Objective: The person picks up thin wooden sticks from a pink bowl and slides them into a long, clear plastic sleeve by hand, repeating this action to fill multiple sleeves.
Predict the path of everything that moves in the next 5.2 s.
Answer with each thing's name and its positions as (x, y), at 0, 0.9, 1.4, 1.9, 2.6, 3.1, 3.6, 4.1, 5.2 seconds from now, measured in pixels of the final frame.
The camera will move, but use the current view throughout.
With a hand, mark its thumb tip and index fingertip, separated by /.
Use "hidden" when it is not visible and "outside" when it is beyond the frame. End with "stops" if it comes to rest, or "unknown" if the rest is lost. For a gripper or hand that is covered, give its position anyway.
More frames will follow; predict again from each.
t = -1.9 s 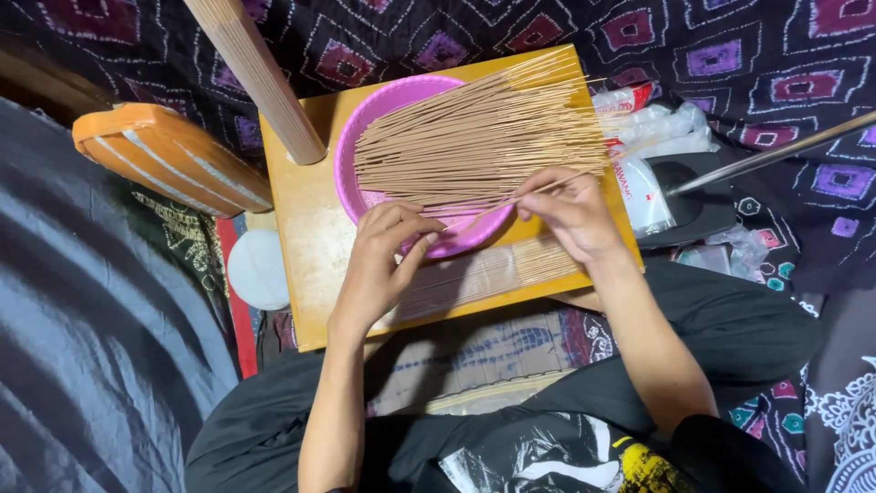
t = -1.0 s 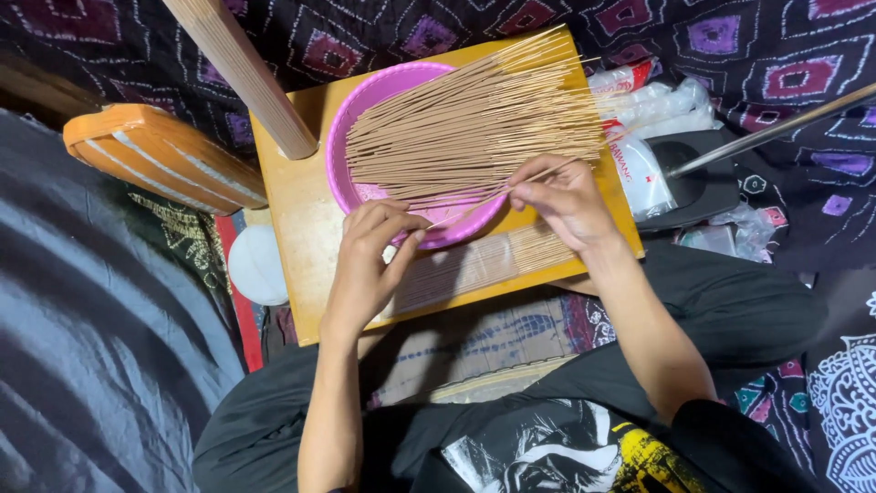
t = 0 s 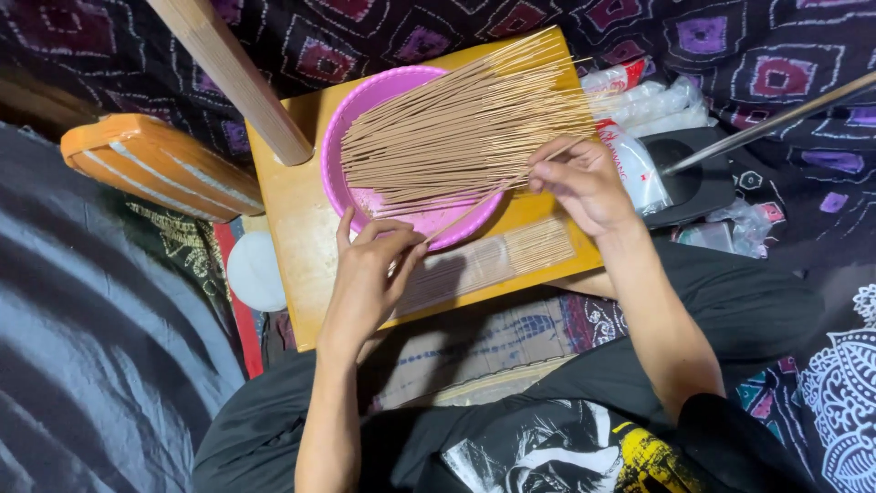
thin wooden incense stick: (506, 189) (484, 158) (466, 215) (446, 176) (455, 165) (446, 197) (460, 158) (461, 163) (485, 149)
left hand: (426, 248)/(427, 248) (449, 263)/(464, 263) (453, 262)/(475, 265) (452, 224)/(472, 227) (456, 179)/(477, 180) (398, 108)/(420, 108) (454, 145)/(475, 142) (466, 169)/(483, 165) (491, 165)/(498, 145)
right hand: (540, 166)/(537, 156) (539, 64)/(524, 64) (464, 154)/(460, 151) (553, 127)/(520, 139) (484, 249)/(480, 247) (488, 284)/(487, 277) (490, 246)/(488, 242) (488, 242)/(482, 242) (501, 256)/(502, 246)

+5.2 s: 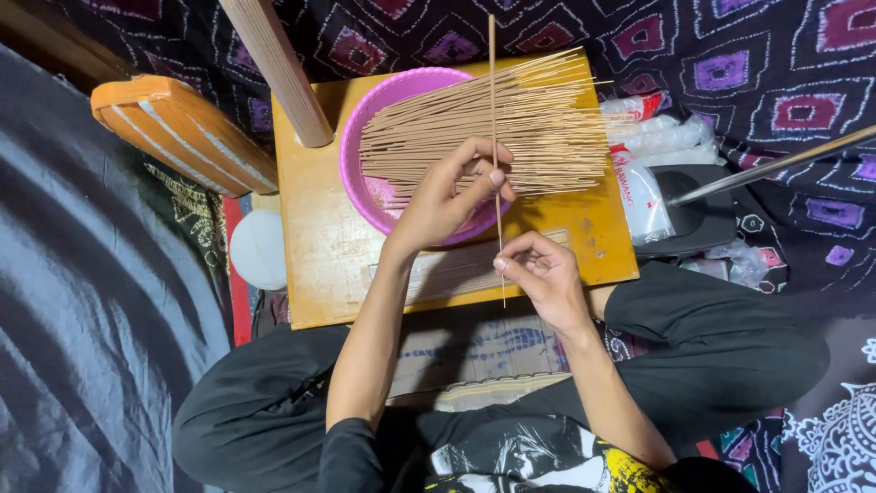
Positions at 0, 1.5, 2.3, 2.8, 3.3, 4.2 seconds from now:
thin wooden incense stick: (495, 162) (471, 179) (461, 174) (501, 221) (516, 237) (641, 252)
left hand: (501, 178)/(509, 159) (442, 95)/(440, 59) (506, 238)/(504, 230) (432, 188)/(432, 183) (510, 233)/(517, 188) (497, 275)/(491, 272)
right hand: (500, 269)/(502, 259) (506, 281)/(504, 269) (509, 266)/(508, 254) (564, 257)/(560, 249) (589, 241)/(583, 236) (715, 256)/(705, 243)

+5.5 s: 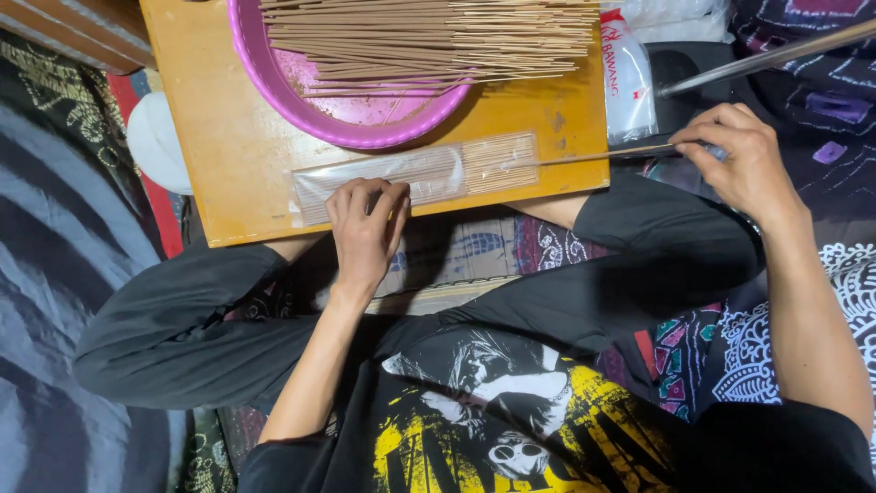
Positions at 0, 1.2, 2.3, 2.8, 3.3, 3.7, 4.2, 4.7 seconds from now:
thin wooden incense stick: (589, 157) (562, 154) (499, 163) (442, 174) hidden hidden hidden hidden
left hand: (406, 201)/(403, 183) (412, 201)/(432, 178) (413, 205)/(430, 181) (411, 204)/(428, 176) (410, 200)/(429, 171) (429, 195)/(420, 159) (447, 205)/(426, 151) (448, 208)/(424, 156)
right hand: (683, 152)/(675, 140) (611, 153)/(611, 143) (595, 151)/(587, 149) (541, 160)/(534, 155) (548, 149)/(538, 140) (541, 150)/(535, 141) (390, 256)/(421, 261) (506, 117)/(506, 125)

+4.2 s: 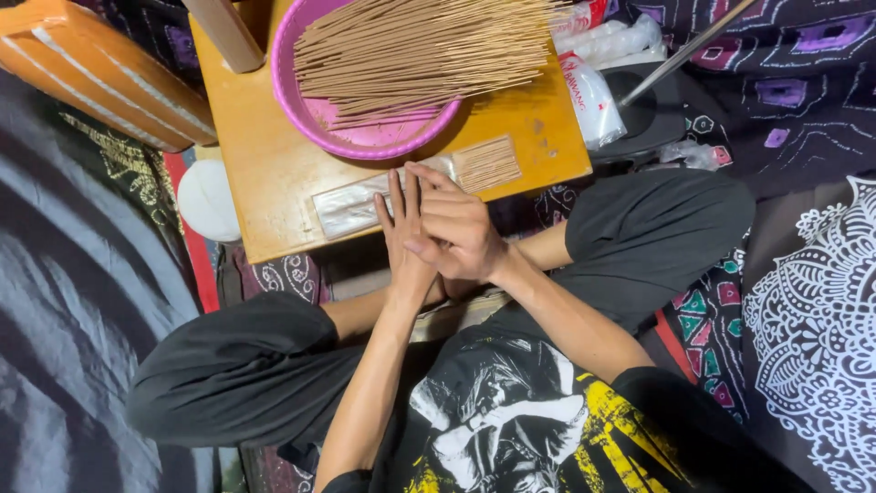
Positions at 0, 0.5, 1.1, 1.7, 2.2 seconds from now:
thin wooden incense stick: hidden hidden (443, 87) (369, 81) (475, 35)
left hand: (448, 217)/(426, 170) (449, 215)/(424, 171) (419, 150)/(409, 119) (411, 91)/(412, 86) (316, 2)/outside
right hand: (401, 235)/(428, 245) (490, 127)/(491, 133) (474, 79)/(478, 77) (461, 121)/(461, 115) (456, 118)/(455, 106)

